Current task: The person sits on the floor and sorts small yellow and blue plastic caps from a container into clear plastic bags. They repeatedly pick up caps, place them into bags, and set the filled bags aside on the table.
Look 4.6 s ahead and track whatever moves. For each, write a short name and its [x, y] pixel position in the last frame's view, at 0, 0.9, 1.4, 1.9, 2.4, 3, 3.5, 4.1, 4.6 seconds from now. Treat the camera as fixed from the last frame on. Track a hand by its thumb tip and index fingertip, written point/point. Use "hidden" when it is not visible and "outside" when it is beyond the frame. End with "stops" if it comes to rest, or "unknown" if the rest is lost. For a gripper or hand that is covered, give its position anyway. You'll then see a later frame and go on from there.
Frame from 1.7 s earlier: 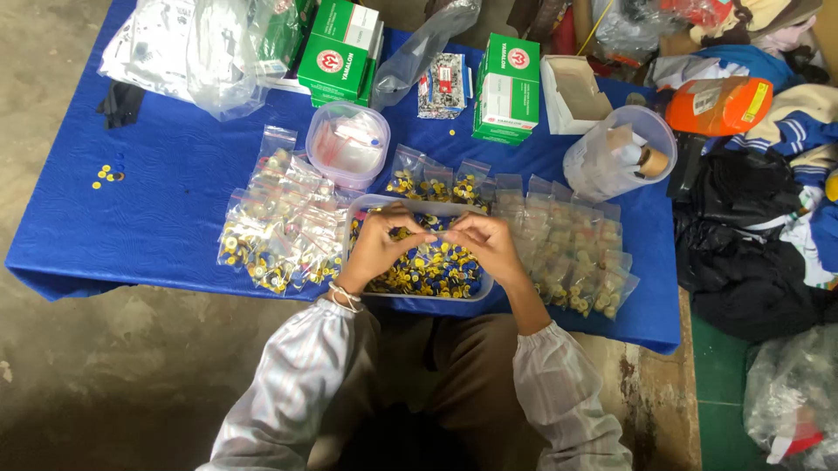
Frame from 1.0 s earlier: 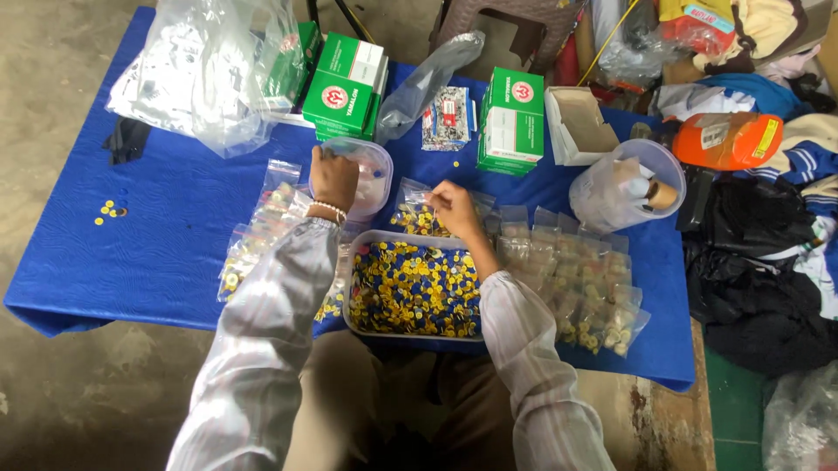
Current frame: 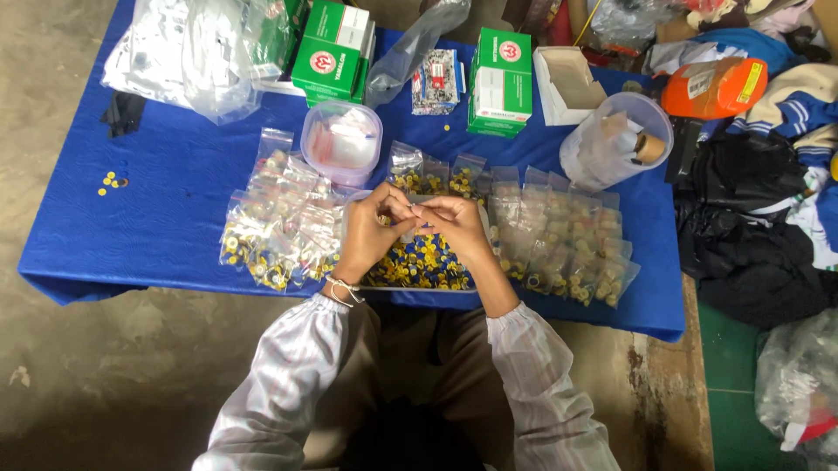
small clear zip bag: [411, 209] [424, 216] [423, 213] [426, 222] [421, 218] [383, 218] [395, 221] [409, 226] [413, 225]
yellow and blue cap: hidden hidden hidden hidden hidden hidden [422, 254] [424, 213] [425, 216]
left hand: [417, 224]/[411, 206] [427, 237]/[428, 236] [420, 229]/[416, 234] [424, 229]/[421, 216] [424, 228]/[423, 217] [397, 229]/[383, 217] [411, 231]/[399, 216] [421, 234]/[416, 214] [425, 242]/[424, 207]
right hand: [416, 209]/[414, 209] [428, 231]/[422, 230] [424, 224]/[425, 218] [433, 225]/[436, 220] [416, 227]/[426, 219] [406, 270]/[410, 257] [417, 261]/[416, 248] [421, 222]/[422, 205] [431, 222]/[430, 209]

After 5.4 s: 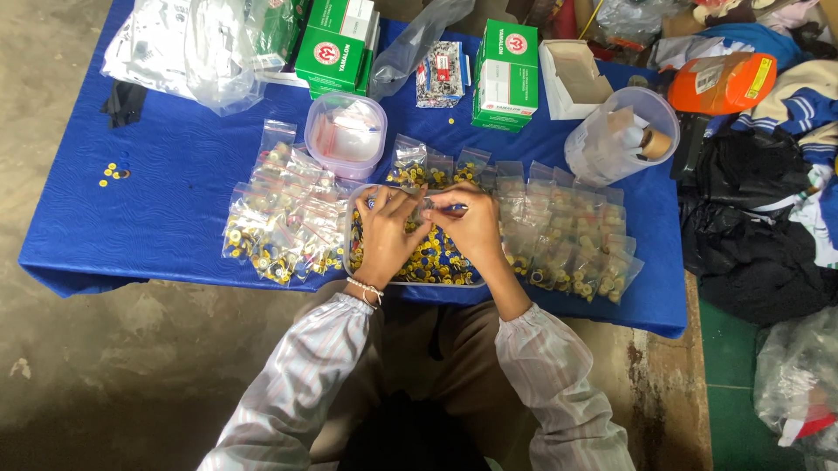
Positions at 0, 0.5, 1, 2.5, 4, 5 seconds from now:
small clear zip bag: [420, 209] [398, 199] [406, 207] [409, 201] [415, 207] [418, 208]
left hand: [431, 215]/[424, 196] [411, 209]/[397, 176] [417, 214]/[410, 188] [426, 214]/[412, 178] [431, 214]/[421, 182] [428, 211]/[423, 187]
right hand: [431, 212]/[431, 193] [391, 262]/[387, 250] [424, 251]/[420, 246] [407, 265]/[413, 253] [466, 209]/[456, 207] [456, 202]/[455, 191]

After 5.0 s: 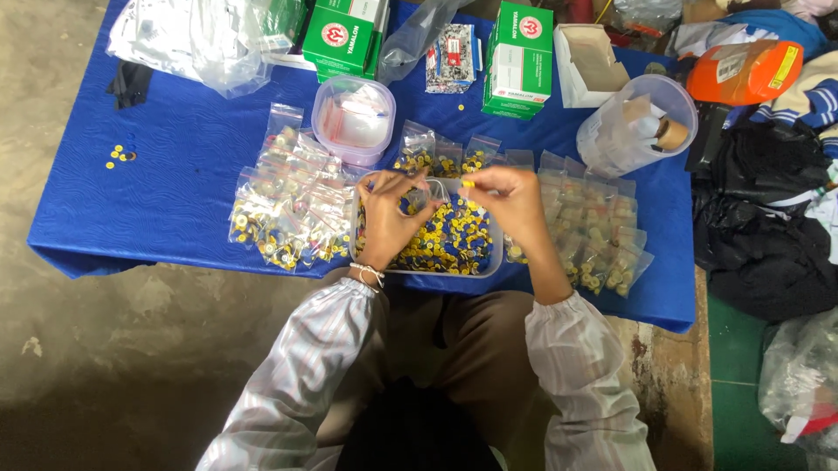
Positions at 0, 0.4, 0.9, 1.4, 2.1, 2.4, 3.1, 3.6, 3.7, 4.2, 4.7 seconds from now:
small clear zip bag: [424, 195] [421, 198] [420, 192] [420, 194] [419, 197] [422, 197] [438, 215] [442, 162] [443, 150] [450, 158] [449, 157]
yellow and blue cap: [467, 184] [433, 190] hidden hidden hidden hidden hidden hidden hidden hidden hidden
left hand: [434, 198]/[430, 174] [434, 204]/[428, 176] [436, 196]/[423, 172] [434, 201]/[423, 166] [434, 203]/[427, 175] [438, 202]/[429, 172] [437, 204]/[436, 204] [425, 153]/[430, 158] [431, 141]/[435, 144] [343, 114]/[343, 118] [355, 105]/[356, 90]
right hand: [463, 189]/[463, 178] [440, 195]/[434, 184] [441, 240]/[445, 236] [431, 253]/[429, 239] [441, 193]/[434, 182] [443, 197]/[443, 181] [449, 207]/[454, 202] [456, 159]/[448, 157] [457, 143]/[445, 142] [452, 142]/[447, 139] [471, 125]/[473, 116]

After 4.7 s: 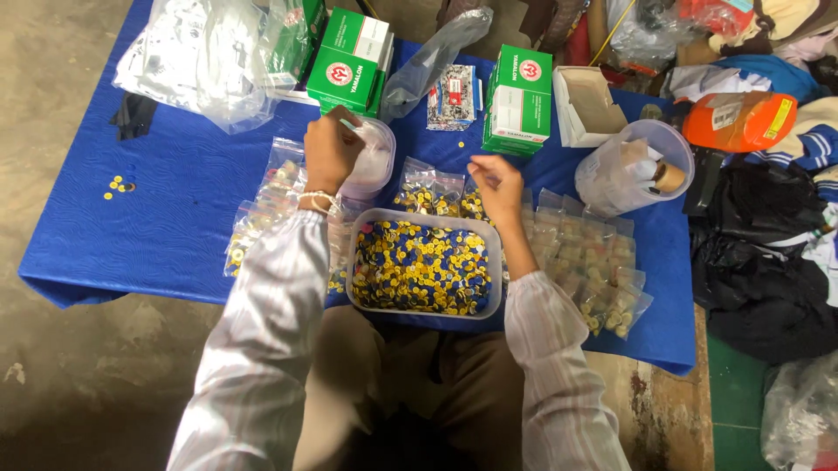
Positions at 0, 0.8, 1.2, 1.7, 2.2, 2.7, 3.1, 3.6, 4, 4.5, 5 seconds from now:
small clear zip bag: [359, 133] [427, 242] [433, 248] [434, 245] [423, 244] [394, 235] [399, 234] [416, 242] stops
yellow and blue cap: hidden hidden hidden hidden hidden hidden [399, 280] [452, 243] [439, 242] [434, 238] hidden
left hand: [356, 144]/[357, 129] [432, 266]/[435, 261] [427, 261]/[429, 263] [426, 254]/[425, 265] [425, 265]/[423, 237] [406, 240]/[394, 221] [408, 246]/[405, 207] [422, 257]/[422, 229] [430, 255]/[425, 236] [428, 253]/[427, 230] [432, 253]/[433, 229]
right hand: [471, 166]/[472, 157] [440, 254]/[433, 246] [441, 256]/[432, 245] [445, 249]/[438, 242] [434, 249]/[432, 242] [429, 258]/[427, 256] [395, 290]/[396, 278] [446, 250]/[442, 237] [432, 246]/[428, 235] [434, 243]/[431, 231] [434, 248]/[435, 241]

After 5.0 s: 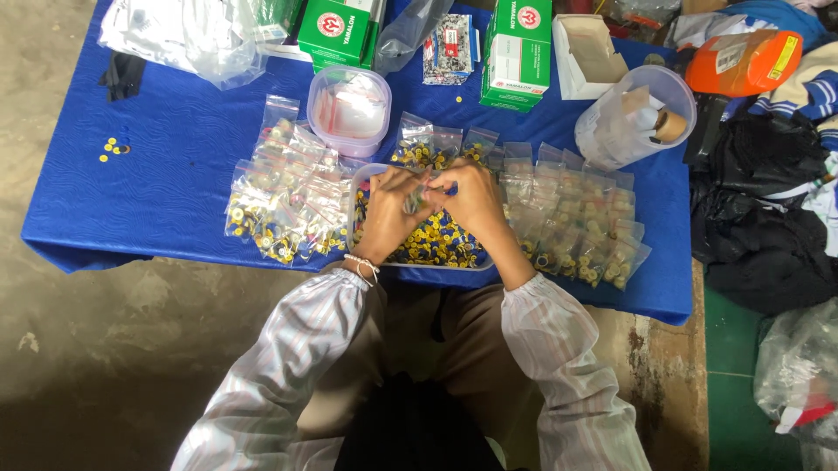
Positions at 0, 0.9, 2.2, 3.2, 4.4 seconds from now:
small clear zip bag: [416, 196] [407, 187] [422, 195] [434, 192] [419, 202]
yellow and blue cap: hidden [409, 236] [446, 190] [447, 190] hidden
left hand: [430, 202]/[431, 177] [415, 194]/[414, 168] [429, 194]/[432, 186] [425, 198]/[427, 193] [431, 206]/[424, 202]
right hand: [432, 196]/[432, 189] [402, 250]/[400, 237] [443, 194]/[440, 180] [452, 196]/[452, 183] [426, 207]/[421, 191]

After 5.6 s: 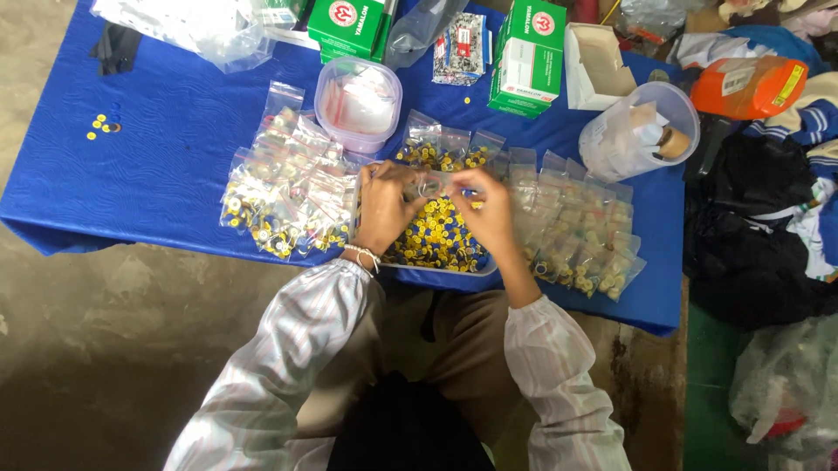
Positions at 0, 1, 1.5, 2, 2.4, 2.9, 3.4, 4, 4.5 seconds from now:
small clear zip bag: [429, 186] [418, 182] [414, 181] [424, 191] [423, 191] [425, 184] [405, 170] [420, 185] [420, 193]
yellow and blue cap: hidden hidden [425, 227] [446, 186] [440, 191] hidden hidden hidden hidden
yellow and blue cap: hidden hidden hidden hidden hidden hidden hidden [446, 212] [443, 188]
left hand: [430, 195]/[421, 182] [421, 182]/[416, 175] [423, 189]/[423, 162] [428, 200]/[428, 183] [429, 201]/[427, 181] [431, 190]/[427, 177] [410, 173]/[402, 159] [425, 191]/[423, 172] [429, 203]/[427, 182]
right hand: [450, 193]/[449, 179] [462, 189]/[455, 184] [419, 234]/[416, 227] [439, 194]/[441, 176] [438, 196]/[437, 182] [440, 182]/[440, 175] [374, 253]/[373, 238] [439, 219]/[436, 211] [433, 192]/[428, 178]

